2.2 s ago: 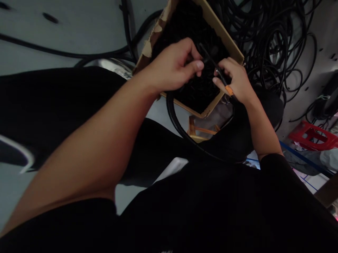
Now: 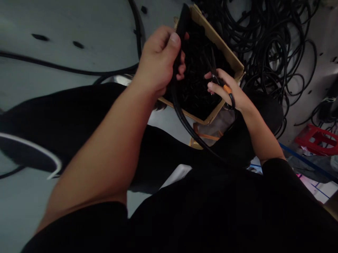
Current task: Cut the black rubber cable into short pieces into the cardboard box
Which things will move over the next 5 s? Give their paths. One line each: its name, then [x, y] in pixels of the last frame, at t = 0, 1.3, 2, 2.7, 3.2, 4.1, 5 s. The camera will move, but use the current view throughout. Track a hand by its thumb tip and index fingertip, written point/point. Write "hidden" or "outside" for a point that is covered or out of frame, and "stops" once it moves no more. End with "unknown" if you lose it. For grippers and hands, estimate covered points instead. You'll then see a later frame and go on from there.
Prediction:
orange-and-black scissors: [219, 79] [218, 82] [232, 71] [216, 84] [215, 88] [218, 87] [214, 86]
long black rubber cable: [178, 111] [180, 123] [182, 119] [179, 125] stops
left hand: [189, 33]/[185, 41] [204, 68]/[202, 72] [198, 62]/[192, 61] [197, 77]/[196, 70] [196, 82]/[194, 73] [201, 73]/[199, 63] [203, 76]/[203, 73]
right hand: [201, 86]/[204, 79] [203, 84]/[208, 85] [217, 68]/[218, 69] [201, 85]/[208, 88] [203, 91]/[212, 94] [204, 90]/[210, 91] [198, 88]/[207, 90]

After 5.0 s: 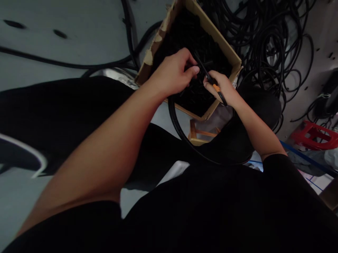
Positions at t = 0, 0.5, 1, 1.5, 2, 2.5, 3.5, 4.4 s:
orange-and-black scissors: [211, 80] [212, 81] [212, 81] [210, 78] [211, 83] [212, 89] [210, 115] [189, 140]
long black rubber cable: [175, 122] [179, 122] [184, 115] [180, 118] [176, 120] [179, 110] [188, 85] [174, 113]
left hand: [199, 69]/[199, 66] [199, 69]/[197, 59] [200, 62]/[193, 60] [196, 65]/[194, 67] [198, 79]/[196, 75] unknown
right hand: [194, 82]/[204, 85] [199, 83]/[207, 84] [201, 85]/[202, 78] [195, 78]/[201, 81] [202, 86]/[204, 83] [204, 92]/[207, 89] [197, 114]/[201, 116] [172, 150]/[181, 142]

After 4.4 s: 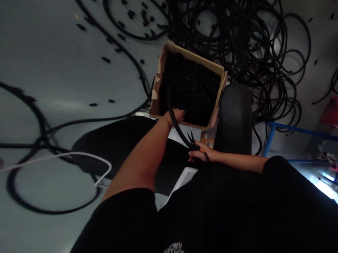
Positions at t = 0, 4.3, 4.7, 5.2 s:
orange-and-black scissors: [195, 147] [197, 146] [187, 149] [228, 99]
long black rubber cable: [177, 126] [184, 126] [157, 134] [120, 108]
left hand: [185, 119]/[186, 117] [186, 102]/[186, 105] [145, 93]/[150, 92] [84, 67]/[84, 49]
right hand: [181, 157]/[190, 150] [185, 155]/[189, 148] [171, 161]/[177, 148] [212, 102]/[211, 94]

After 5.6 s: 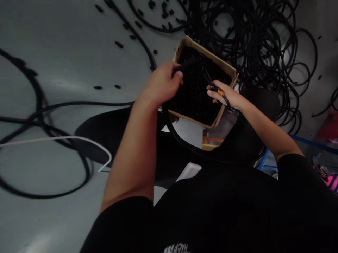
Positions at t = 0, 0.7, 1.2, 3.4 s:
orange-and-black scissors: [215, 88] [214, 96] [209, 102] [189, 95]
long black rubber cable: [171, 127] [180, 133] [180, 138] [197, 120]
left hand: [180, 75]/[182, 74] [201, 98]/[200, 93] [202, 99]/[200, 102] [182, 75]/[173, 75]
right hand: [203, 92]/[207, 91] [201, 100]/[208, 100] [206, 107]/[206, 103] [193, 95]/[191, 80]

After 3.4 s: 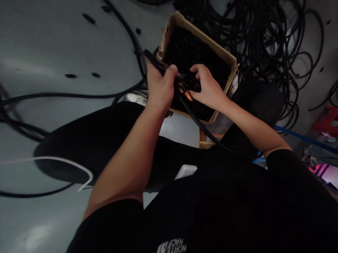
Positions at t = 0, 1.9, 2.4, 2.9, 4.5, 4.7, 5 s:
orange-and-black scissors: [184, 89] [227, 151] [213, 100] [209, 90] [209, 97] [208, 96] [206, 95]
long black rubber cable: [193, 117] [167, 109] [175, 129] [175, 132] [181, 131] stops
right hand: [188, 90]/[185, 71] [218, 166]/[220, 149] [205, 111]/[204, 97] [191, 92]/[200, 91] [203, 104]/[203, 99] [202, 102]/[203, 97] [201, 100]/[205, 96]

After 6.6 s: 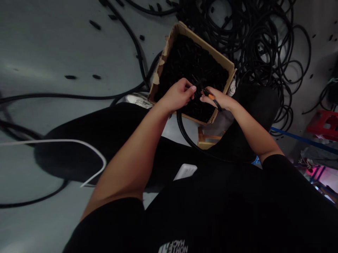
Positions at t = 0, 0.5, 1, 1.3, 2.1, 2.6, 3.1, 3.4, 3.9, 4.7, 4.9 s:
orange-and-black scissors: [208, 93] [207, 93] [209, 95] [209, 97] [210, 92] [210, 93] [209, 94] [211, 93] [213, 92] [216, 80] [212, 90]
long black rubber cable: [183, 131] [184, 131] [182, 132] [183, 132] [186, 129] [186, 131] [185, 132] [182, 131] [199, 123] [187, 125] [182, 131]
left hand: [197, 87]/[194, 88] [197, 89]/[195, 85] [196, 90]/[193, 87] [195, 93]/[193, 89] [197, 84]/[195, 86] [199, 89]/[196, 89] [202, 92]/[198, 91] [197, 84]/[196, 93] [192, 81]/[197, 82] [188, 72]/[184, 72] [196, 84]/[192, 85]
right hand: [199, 99]/[202, 97] [195, 99]/[205, 96] [207, 99]/[210, 101] [208, 102]/[212, 103] [204, 97]/[204, 94] [202, 98]/[206, 93] [205, 102]/[210, 99] [205, 99]/[212, 97] [206, 99]/[208, 96] [203, 84]/[203, 78] [200, 96]/[201, 90]

